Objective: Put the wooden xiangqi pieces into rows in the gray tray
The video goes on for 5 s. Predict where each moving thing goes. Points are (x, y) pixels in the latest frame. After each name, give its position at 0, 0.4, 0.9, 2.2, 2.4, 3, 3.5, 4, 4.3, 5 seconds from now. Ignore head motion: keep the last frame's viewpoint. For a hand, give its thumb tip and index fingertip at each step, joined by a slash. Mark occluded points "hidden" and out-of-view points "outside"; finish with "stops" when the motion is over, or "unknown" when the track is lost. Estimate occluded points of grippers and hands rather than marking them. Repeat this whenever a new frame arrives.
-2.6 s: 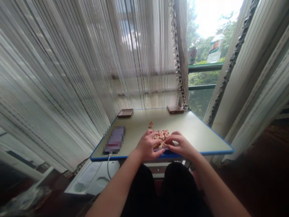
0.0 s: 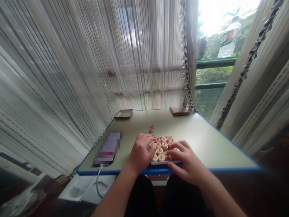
round wooden xiangqi piece: (152, 127) (150, 123) (152, 122) (168, 152) (167, 154) (168, 152) (167, 151) (167, 152) hidden hidden
left hand: (154, 145)/(157, 141) (153, 126)/(151, 127) (157, 123)/(154, 123) (158, 146)/(163, 142) (161, 152)/(165, 149) (159, 151)/(164, 151) (158, 151)/(161, 153) (159, 151)/(161, 152) (161, 153)/(164, 152) (163, 152)/(164, 153)
right hand: (170, 162)/(167, 158) (160, 125)/(157, 127) (159, 126)/(156, 119) (171, 155)/(168, 150) (170, 158)/(166, 152) (168, 156)/(167, 154) (168, 154)/(167, 151) stops

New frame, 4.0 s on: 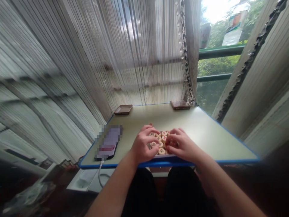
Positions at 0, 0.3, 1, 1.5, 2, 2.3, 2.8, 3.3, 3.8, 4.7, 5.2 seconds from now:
round wooden xiangqi piece: (151, 124) (151, 124) (151, 124) (151, 124) (151, 124) (149, 121) (156, 117) (161, 117) (169, 135) (171, 142) (169, 142)
left hand: (158, 145)/(161, 146) (160, 146)/(164, 146) (162, 145)/(163, 147) (161, 142)/(163, 145) (147, 127)/(150, 121) (152, 124)/(153, 123) (159, 121)/(156, 120) (160, 120)/(161, 117) (159, 137)/(160, 129) (166, 148)/(170, 148) (167, 149)/(168, 147)
right hand: (168, 147)/(167, 145) (169, 146)/(167, 146) (169, 146)/(167, 146) (170, 146)/(169, 146) (171, 132)/(163, 127) (161, 120)/(158, 119) (158, 118)/(157, 118) (162, 116)/(160, 117) (170, 138)/(168, 133) (171, 145)/(166, 141) (169, 147)/(167, 145)

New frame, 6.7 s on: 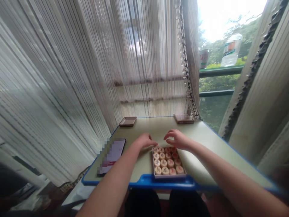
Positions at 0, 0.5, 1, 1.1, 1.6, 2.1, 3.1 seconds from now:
round wooden xiangqi piece: (154, 144) (154, 137) (161, 132) (162, 133) (166, 135) (177, 161) (177, 164)
left hand: (158, 144)/(152, 141) (159, 136)/(156, 137) (162, 131)/(162, 132) (164, 131)/(164, 132) (165, 132)/(165, 135) (164, 149)/(166, 149) (175, 186)/(176, 173)
right hand: (167, 140)/(164, 141) (165, 134)/(163, 134) (164, 136)/(161, 132) (165, 135)/(162, 132) (166, 137)/(166, 134) (177, 168)/(175, 162) (178, 172)/(175, 168)

